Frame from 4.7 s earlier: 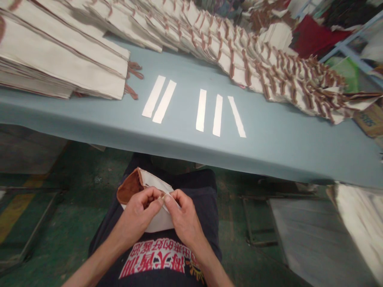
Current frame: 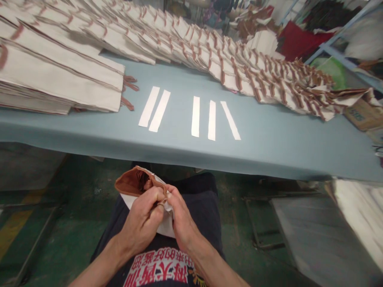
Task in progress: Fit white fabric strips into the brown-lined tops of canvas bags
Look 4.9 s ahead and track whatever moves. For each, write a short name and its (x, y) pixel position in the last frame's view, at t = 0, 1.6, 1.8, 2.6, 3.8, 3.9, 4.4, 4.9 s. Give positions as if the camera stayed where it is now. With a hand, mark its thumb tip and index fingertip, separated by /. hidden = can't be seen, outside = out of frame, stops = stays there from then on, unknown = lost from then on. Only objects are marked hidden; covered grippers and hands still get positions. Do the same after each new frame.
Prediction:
canvas bag with brown lining: (145, 198) (154, 217) (154, 220) (146, 234) (154, 232) (153, 233) (156, 235) (162, 235)
right hand: (164, 191)/(156, 190) (145, 226)/(174, 218) (155, 213)/(169, 222) (152, 221)/(176, 230) (158, 232)/(165, 243) (158, 231)/(164, 242) (156, 240)/(167, 247) (161, 232)/(173, 235)

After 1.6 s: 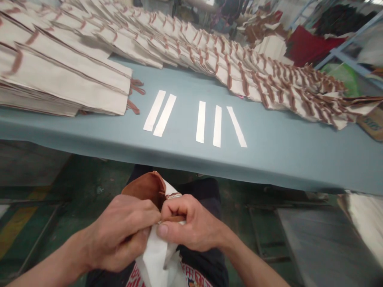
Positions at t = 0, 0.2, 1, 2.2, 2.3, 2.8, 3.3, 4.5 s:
canvas bag with brown lining: (156, 231) (156, 234) (146, 253) (154, 248) (154, 248) (157, 251) (163, 251) (168, 263)
right hand: (145, 242)/(176, 232) (157, 230)/(170, 236) (154, 240)/(178, 248) (159, 250)/(165, 261) (159, 248)/(165, 258) (156, 260)/(167, 264) (162, 249)/(174, 250) (174, 258)/(178, 267)

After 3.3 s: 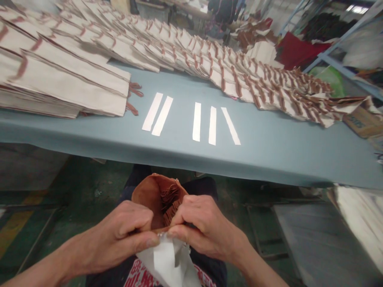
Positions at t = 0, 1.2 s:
canvas bag with brown lining: (163, 235) (167, 246)
left hand: (159, 232)/(135, 243) (174, 239)/(145, 253)
right hand: (161, 232)/(173, 236) (172, 240)/(176, 250)

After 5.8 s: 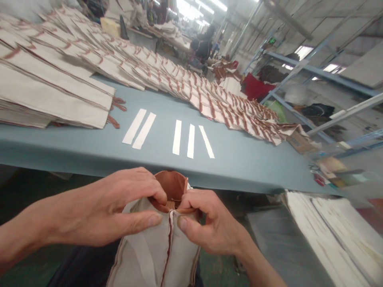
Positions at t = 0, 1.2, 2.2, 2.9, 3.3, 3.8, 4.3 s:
canvas bag with brown lining: (160, 239) (153, 248) (148, 250) (149, 249) (148, 247) (142, 247) (144, 245)
left hand: (154, 212)/(159, 212) (162, 220)/(156, 229) (150, 222)/(144, 233) (155, 209)/(151, 226) unknown
right hand: (180, 221)/(187, 229) (163, 224)/(177, 225) (165, 225)/(168, 230) (166, 220)/(167, 226) (166, 222)/(170, 227) (150, 218)/(163, 228) (147, 223)/(166, 233)

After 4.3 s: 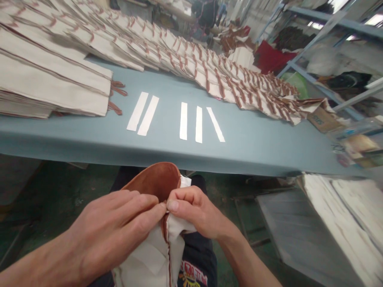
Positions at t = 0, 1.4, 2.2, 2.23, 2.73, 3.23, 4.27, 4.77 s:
canvas bag with brown lining: (157, 231) (161, 230) (155, 228) (154, 229) (153, 234) (154, 232) (156, 215) (152, 223)
left hand: (149, 219)/(164, 212) (160, 210)/(152, 231) (166, 207)/(148, 220) (164, 207)/(147, 221) (154, 209)/(145, 229) (162, 206)/(146, 228) (151, 233)/(138, 264) unknown
right hand: (158, 211)/(179, 219) (168, 213)/(179, 228) (175, 204)/(176, 221) (175, 205)/(175, 222) (173, 208)/(171, 226) (170, 211)/(177, 225) (176, 217)/(176, 228) (187, 199)/(186, 207)

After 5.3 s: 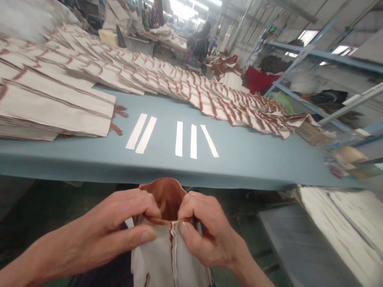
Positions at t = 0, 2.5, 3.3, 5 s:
canvas bag with brown lining: (168, 243) (152, 244) (157, 245) (152, 244)
left hand: (153, 226)/(150, 230) (131, 211)/(123, 223) (164, 217)/(147, 233) (151, 231)/(132, 255)
right hand: (182, 226)/(188, 236) (170, 223)/(170, 227) (162, 228)/(164, 231) (171, 226)/(176, 230)

